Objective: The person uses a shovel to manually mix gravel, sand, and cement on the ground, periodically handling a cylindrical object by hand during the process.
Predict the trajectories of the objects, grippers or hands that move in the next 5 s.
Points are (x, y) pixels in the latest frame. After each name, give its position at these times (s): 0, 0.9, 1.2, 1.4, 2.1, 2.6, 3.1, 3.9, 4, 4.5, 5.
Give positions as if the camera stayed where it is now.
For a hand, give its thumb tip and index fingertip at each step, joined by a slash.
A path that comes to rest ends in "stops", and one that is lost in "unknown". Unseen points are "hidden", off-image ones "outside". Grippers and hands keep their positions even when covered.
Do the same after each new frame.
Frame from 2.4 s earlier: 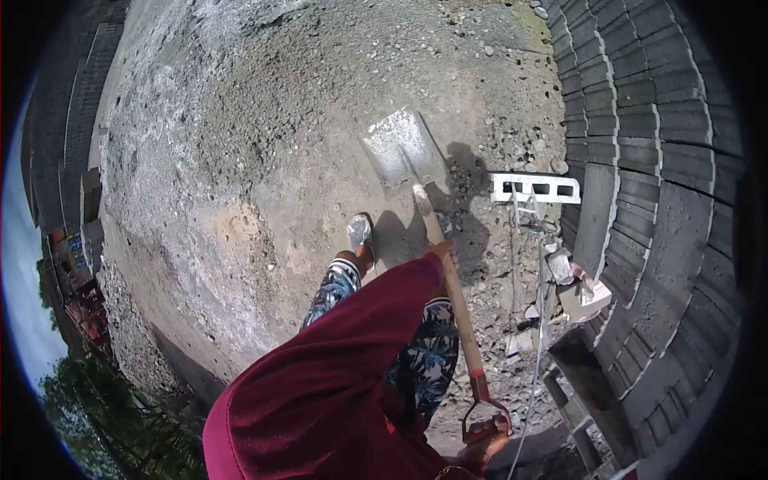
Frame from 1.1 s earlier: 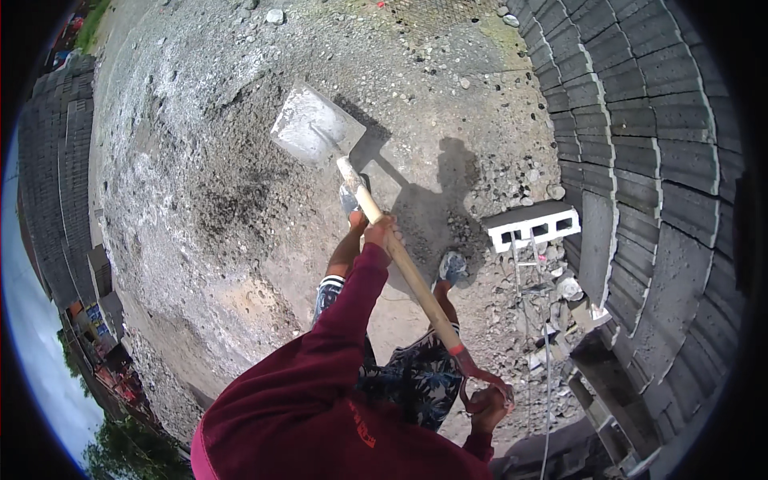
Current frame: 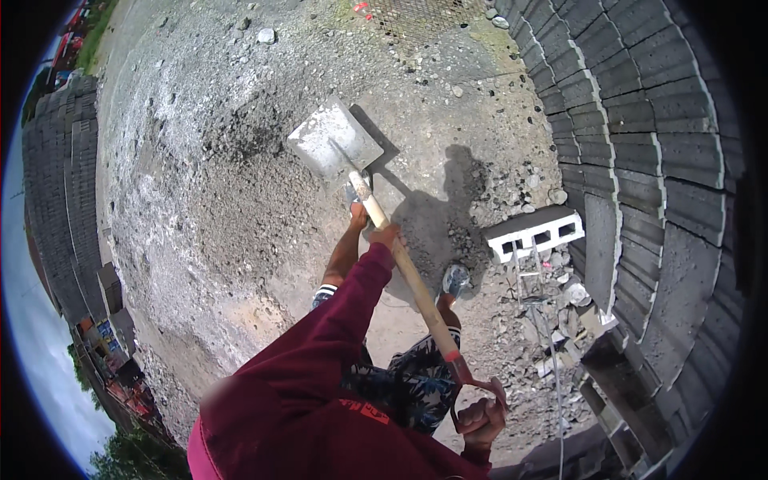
shovel with wooden shaft and red handle: (388, 233) (405, 198) (397, 240) (408, 236) (385, 227) (383, 176) (386, 145) (377, 159) (430, 168) (411, 92) (288, 214)
left hand: (398, 223)/(396, 225) (411, 203)/(411, 203) (412, 243)/(412, 245) (418, 237)/(416, 241) (397, 219)/(398, 223) (390, 174)/(389, 177) (395, 135)/(396, 140) (386, 154)/(386, 160) (445, 167)/(445, 174) (413, 80)/(414, 85) (280, 180)/(284, 184)
right hand: (493, 402)/(492, 385) (468, 317)/(476, 288) (469, 354)/(467, 327) (477, 353)/(474, 327) (436, 335)/(442, 313) (432, 269)/(435, 248) (485, 251)/(482, 250) (542, 332)/(540, 337) (565, 365)/(557, 366) (539, 182)/(534, 191) (447, 332)/(461, 319)

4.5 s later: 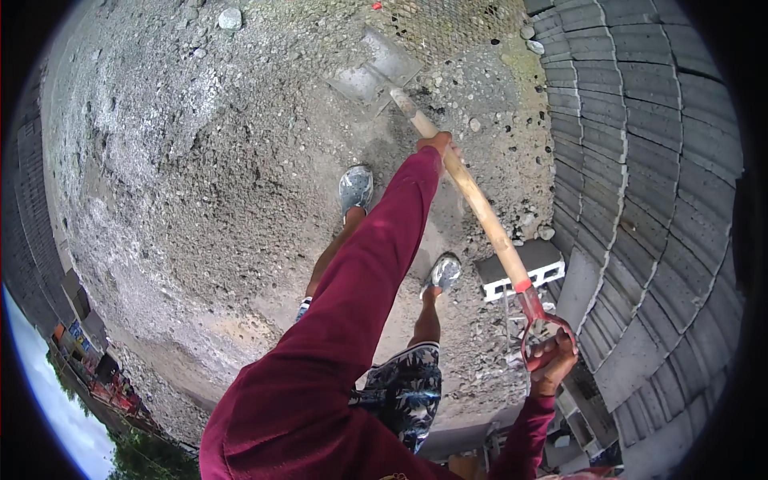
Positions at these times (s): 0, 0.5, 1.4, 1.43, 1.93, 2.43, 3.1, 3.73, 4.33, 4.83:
shovel with wooden shaft and red handle: (458, 174) (334, 344) (292, 394) (288, 398) (245, 389) (249, 371) (273, 317) (279, 291) (322, 386) (332, 423)
left hand: (449, 135)/(448, 139) (298, 278)/(302, 278) (298, 355)/(302, 351) (293, 357)/(297, 353) (258, 339)/(262, 337) (262, 326)/(270, 319) (281, 294)/(291, 292) (253, 258)/(259, 259) (316, 371)/(322, 371) (311, 404)/(317, 401)
right hand: (565, 335)/(559, 337) (476, 418)/(484, 406) (363, 460)/(359, 437) (356, 467)/(352, 443) (285, 473)/(270, 454) (303, 449)/(296, 431) (352, 370)/(350, 353) (392, 367)/(389, 370) (418, 455)/(418, 454) (355, 457)/(359, 456)

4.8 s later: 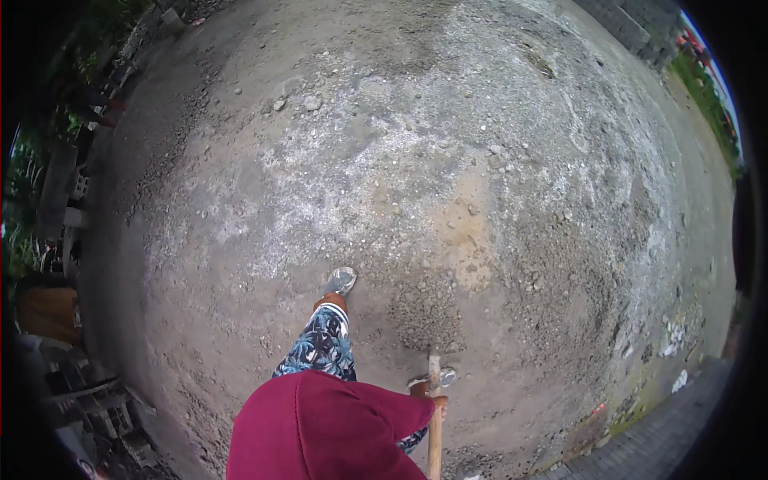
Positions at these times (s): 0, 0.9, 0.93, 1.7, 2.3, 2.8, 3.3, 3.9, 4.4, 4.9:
shovel with wooden shaft and red handle: (436, 420) (245, 251) (259, 256) (492, 439) (556, 412) (586, 392) (568, 377) (521, 358) (516, 366) (454, 451)
left hand: (450, 384)/(447, 388) (269, 240)/(276, 245) (282, 250)/(290, 254) (486, 427)/(479, 428) (545, 408)/(539, 407) (577, 399)/(572, 399) (552, 383)/(547, 384) (533, 350)/(518, 350) (527, 353)/(522, 354) (467, 444)/(460, 447)
right hand: outside (265, 264)/(278, 253) (278, 274)/(290, 262) outside (545, 462)/(546, 457) (578, 448)/(579, 440) (555, 433)/(556, 425) (484, 430)/(480, 428) (457, 454)/(455, 455) outside

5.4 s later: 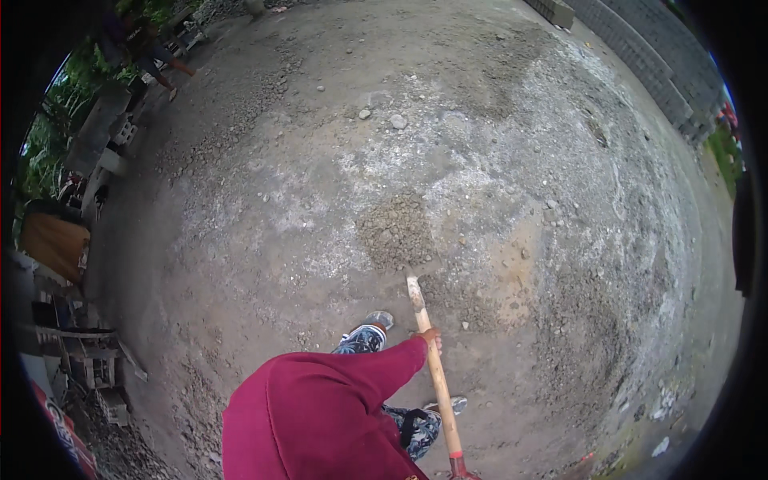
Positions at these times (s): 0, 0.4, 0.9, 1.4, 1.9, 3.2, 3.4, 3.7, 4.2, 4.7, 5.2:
shovel with wooden shaft and red handle: (430, 341) (231, 142) (407, 340) (508, 463) (578, 447) (554, 414) (553, 418) (521, 447) (456, 473) (305, 144) (366, 281)
left hand: (435, 328)/(433, 333) (237, 125)/(242, 133) (418, 330)/(418, 337) (498, 459)/(492, 458) (565, 451)/(559, 450) (566, 403)/(561, 400) (559, 410)/(555, 408) (534, 437)/(529, 437) (470, 453)/(464, 456) (302, 107)/(306, 115) (362, 261)/(362, 264)
right hand: outside (238, 192)/(268, 163) (450, 394)/(469, 377) outside outside (503, 470)/(503, 470) outside outside outside (401, 278)/(409, 265) (432, 336)/(446, 330)

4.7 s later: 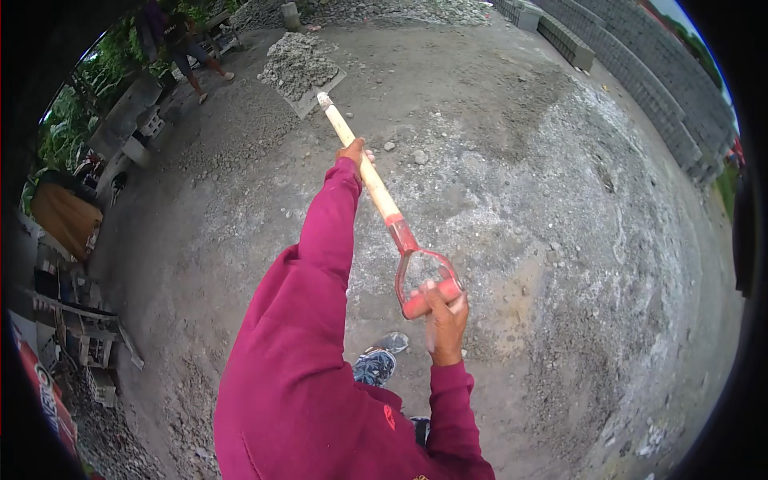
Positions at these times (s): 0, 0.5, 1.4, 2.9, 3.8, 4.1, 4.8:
shovel with wooden shaft and red handle: (368, 178) (396, 301) (523, 478) (528, 454) (533, 431) (528, 435) outside
left hand: (363, 140)/(363, 147) (390, 282)/(388, 285) (511, 476)/(506, 473) (511, 458)/(507, 454) (541, 428)/(533, 424) (534, 428)/(530, 427) outside
right hand: (438, 300)/(444, 291) (452, 349)/(463, 346) outside outside outside outside outside

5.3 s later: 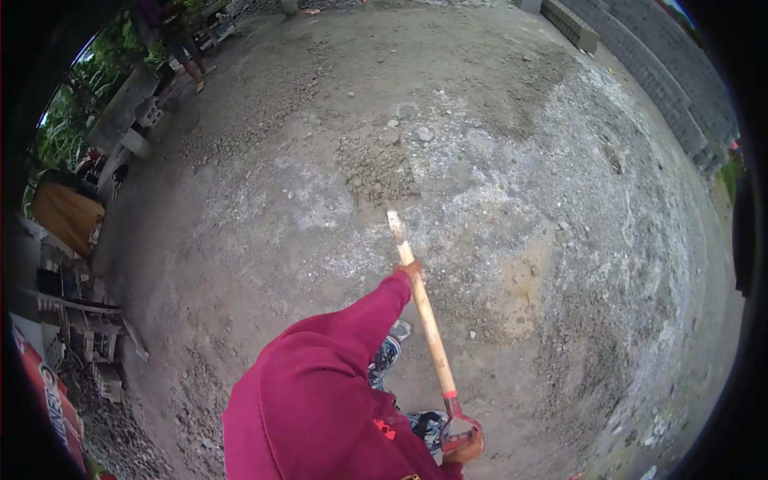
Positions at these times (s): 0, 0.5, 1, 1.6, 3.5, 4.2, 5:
shovel with wooden shaft and red handle: (419, 294) (335, 227) (469, 412) outside (544, 429) (497, 471) (399, 286)
left hand: (420, 265)/(419, 271) (337, 209)/(339, 215) (468, 397)/(461, 396) (505, 473)/(500, 471) (556, 427)/(550, 425) (505, 465)/(500, 465) (396, 260)/(398, 267)
right hand: (472, 430)/(467, 426) (402, 290)/(414, 281) outside outside (487, 469)/(488, 468) outside (483, 405)/(478, 403)

